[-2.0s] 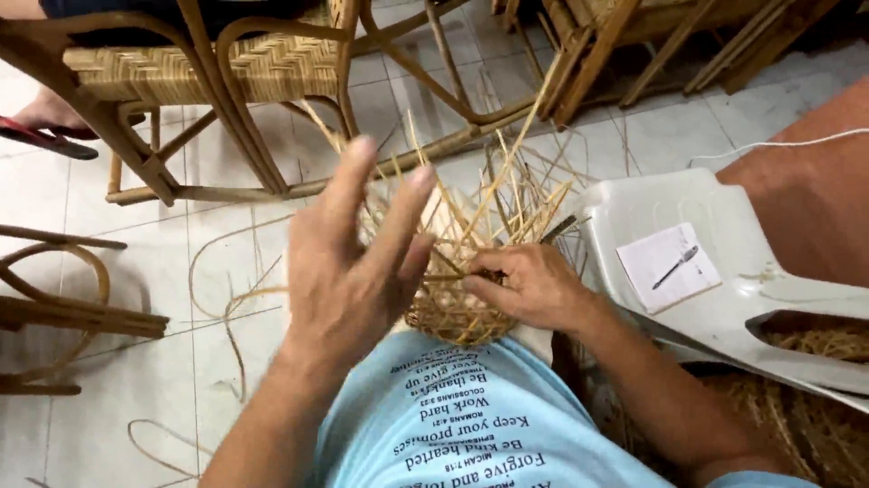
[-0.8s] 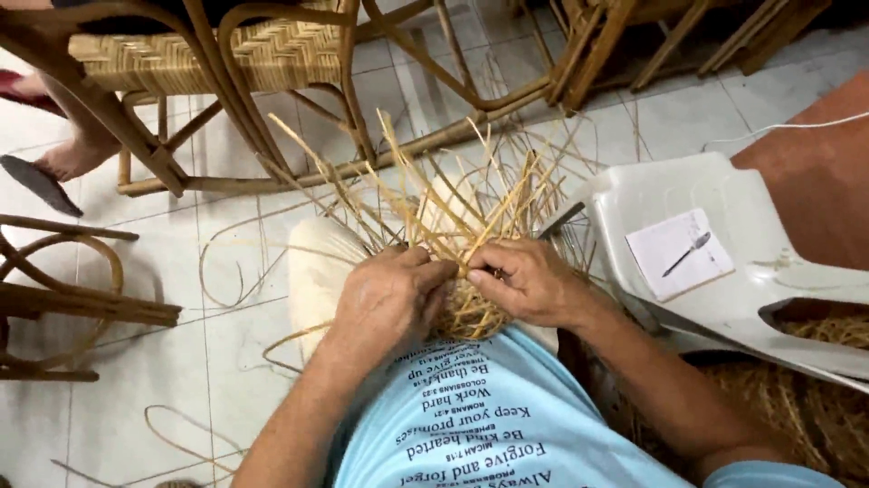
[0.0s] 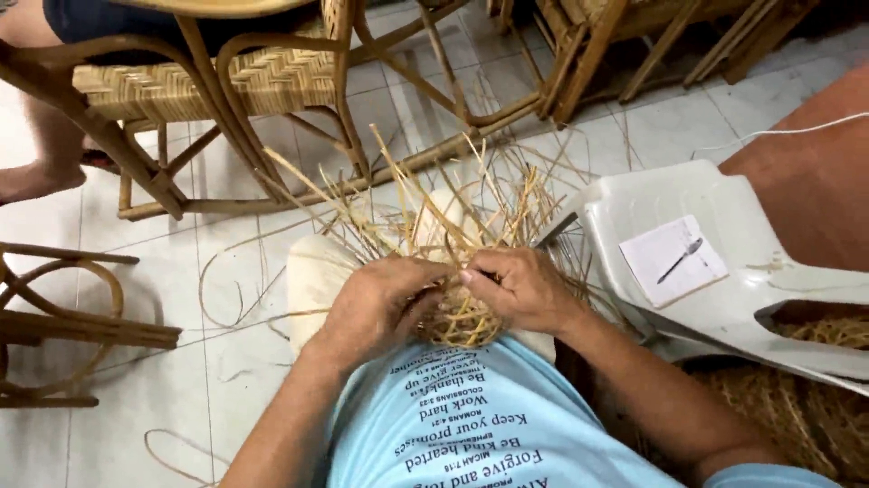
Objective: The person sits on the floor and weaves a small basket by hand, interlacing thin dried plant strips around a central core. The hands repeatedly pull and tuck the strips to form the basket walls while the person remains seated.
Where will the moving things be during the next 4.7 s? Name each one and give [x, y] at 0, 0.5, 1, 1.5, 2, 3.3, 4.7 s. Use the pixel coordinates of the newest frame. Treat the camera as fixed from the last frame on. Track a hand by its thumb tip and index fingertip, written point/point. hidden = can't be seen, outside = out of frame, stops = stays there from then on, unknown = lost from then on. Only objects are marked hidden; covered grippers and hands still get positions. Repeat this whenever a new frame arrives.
left hand: [446, 294]/[455, 275] [437, 298]/[443, 288] [435, 286]/[446, 275] [435, 285]/[445, 265] [441, 284]/[439, 272] [427, 258]/[408, 272] [407, 333]/[400, 315]
right hand: [470, 278]/[477, 287] [468, 276]/[475, 288] [475, 274]/[471, 278] [506, 264]/[479, 238] [466, 274]/[447, 265] [462, 275]/[454, 281] [475, 275]/[459, 267]

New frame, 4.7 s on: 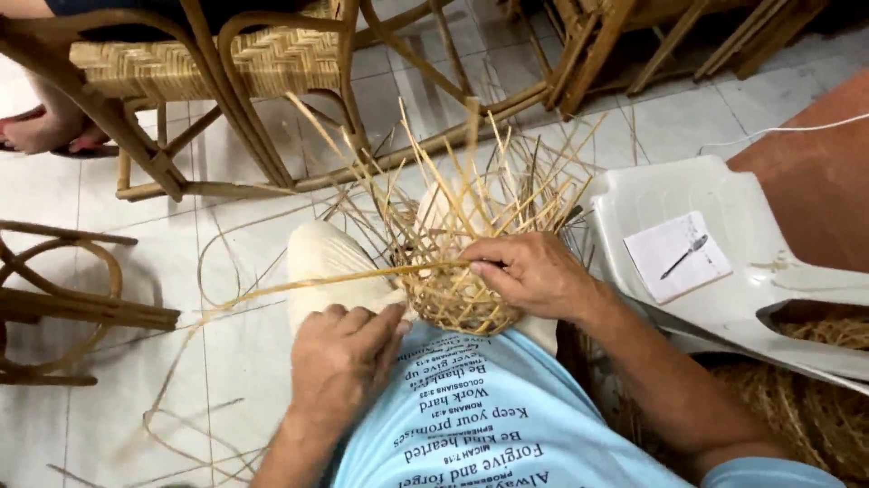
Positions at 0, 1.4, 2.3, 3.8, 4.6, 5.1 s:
small woven rattan basket: [458, 278] [463, 287] [457, 290] [458, 260] [466, 255] [456, 284]
left hand: [408, 325]/[401, 306] [453, 287]/[448, 278] [452, 281]/[456, 265] [441, 360]/[460, 351] [442, 358]/[467, 350] [432, 272]/[436, 256]
right hand: [477, 267]/[461, 258] [470, 271]/[467, 273] [462, 273]/[467, 282] [545, 233]/[492, 230] [538, 241]/[495, 234] [519, 268]/[519, 241]

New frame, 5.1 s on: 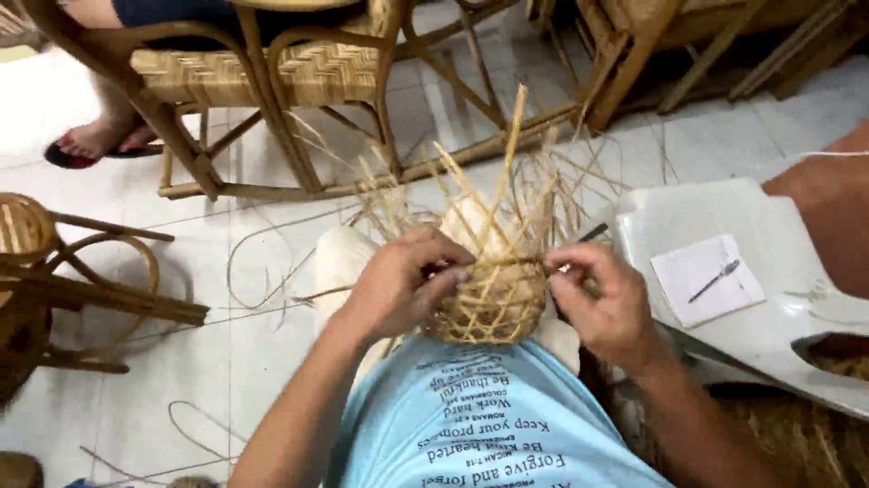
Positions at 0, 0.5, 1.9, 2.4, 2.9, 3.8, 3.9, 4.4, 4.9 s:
small woven rattan basket: [486, 291] [474, 298] [477, 288] [489, 296] [490, 295] [505, 296] [506, 298] [499, 301] [497, 300]
left hand: [464, 278]/[468, 263] [457, 281]/[451, 266] [454, 260]/[442, 255] [445, 266]/[437, 252] [429, 377]/[424, 361] [472, 286]/[480, 269] [482, 289]/[497, 262] [475, 292]/[484, 280] [472, 294]/[469, 285]
right hand: [549, 279]/[550, 253] [477, 278]/[468, 261] [477, 262]/[471, 260] [491, 272]/[486, 273] [495, 275]/[484, 270] [508, 283]/[508, 279] [508, 287]/[509, 281] [499, 293]/[502, 288] [493, 299]/[501, 282]

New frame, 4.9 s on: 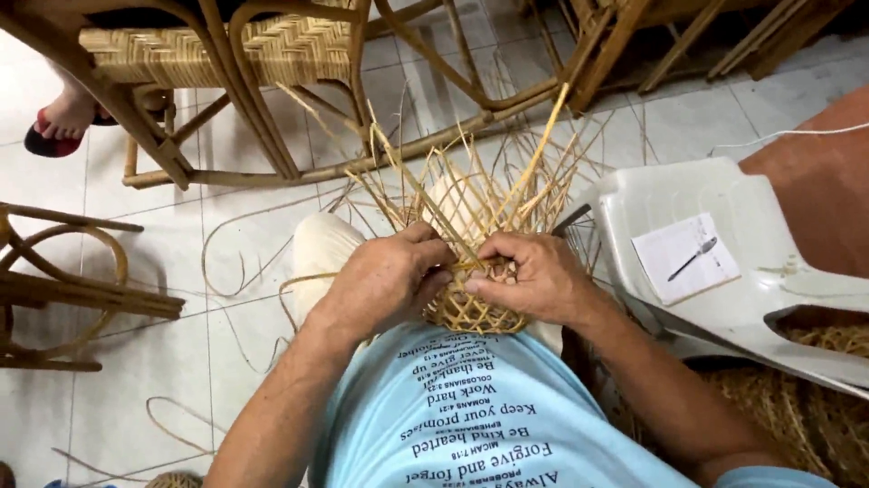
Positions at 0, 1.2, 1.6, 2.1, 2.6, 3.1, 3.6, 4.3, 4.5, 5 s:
small woven rattan basket: [474, 285] [472, 285] [477, 287] [474, 288] [478, 286] [480, 281] [472, 282] [484, 279] [490, 276] [478, 282]
left hand: [448, 280]/[444, 270] [454, 271]/[463, 265] [459, 282]/[465, 276] [467, 276]/[469, 268] [458, 289]/[498, 256] [459, 273]/[462, 264] [452, 274]/[459, 262] [466, 272]/[473, 264] [474, 268]/[487, 258] [472, 272]/[479, 246]
right hand: [469, 284]/[478, 266] [475, 273]/[472, 270] [480, 279]/[474, 276] [478, 281]/[478, 279] [482, 269]/[486, 280] [489, 273]/[478, 259] [491, 270]/[474, 253] [524, 272]/[512, 241] [531, 270]/[517, 243] [495, 278]/[481, 263]

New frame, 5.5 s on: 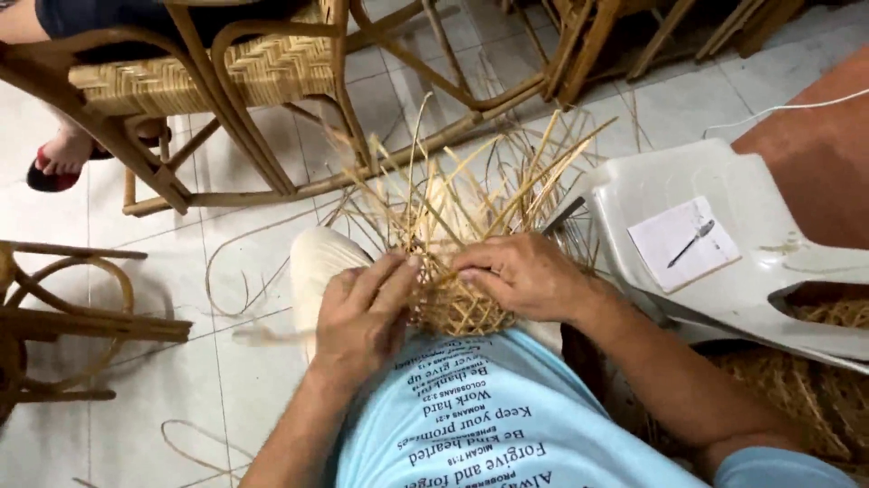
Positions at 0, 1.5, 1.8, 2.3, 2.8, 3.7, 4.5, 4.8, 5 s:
left hand: [410, 296]/[418, 259] [394, 387]/[382, 373] [385, 253]/[377, 256] [438, 281]/[448, 259] [441, 292]/[439, 278] [450, 284]/[454, 266] [452, 279]/[456, 273] stops
right hand: [468, 269]/[446, 267] [465, 274]/[452, 270] [463, 284]/[449, 282] [475, 287]/[476, 271] [471, 281]/[467, 274] [471, 280]/[470, 278] [462, 259]/[446, 253] [463, 269]/[475, 267] [467, 261]/[473, 262]

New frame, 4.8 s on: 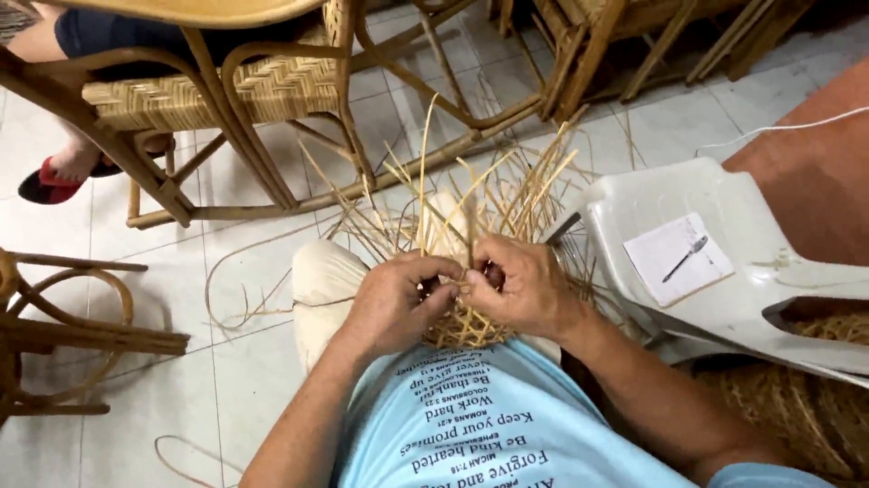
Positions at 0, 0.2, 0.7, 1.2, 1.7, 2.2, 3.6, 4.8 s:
left hand: [454, 289]/[461, 275] [453, 287]/[463, 280] [455, 293]/[453, 281] [453, 294]/[458, 279] [448, 297]/[454, 286] [452, 287]/[457, 279] [432, 285]/[432, 280] [426, 325]/[421, 296]
right hand: [463, 277]/[475, 276] [467, 269]/[473, 270] [470, 266]/[464, 266] [466, 263]/[462, 267] [464, 242]/[464, 260] [485, 288]/[490, 255] [466, 278]/[460, 285] [465, 285]/[457, 290]

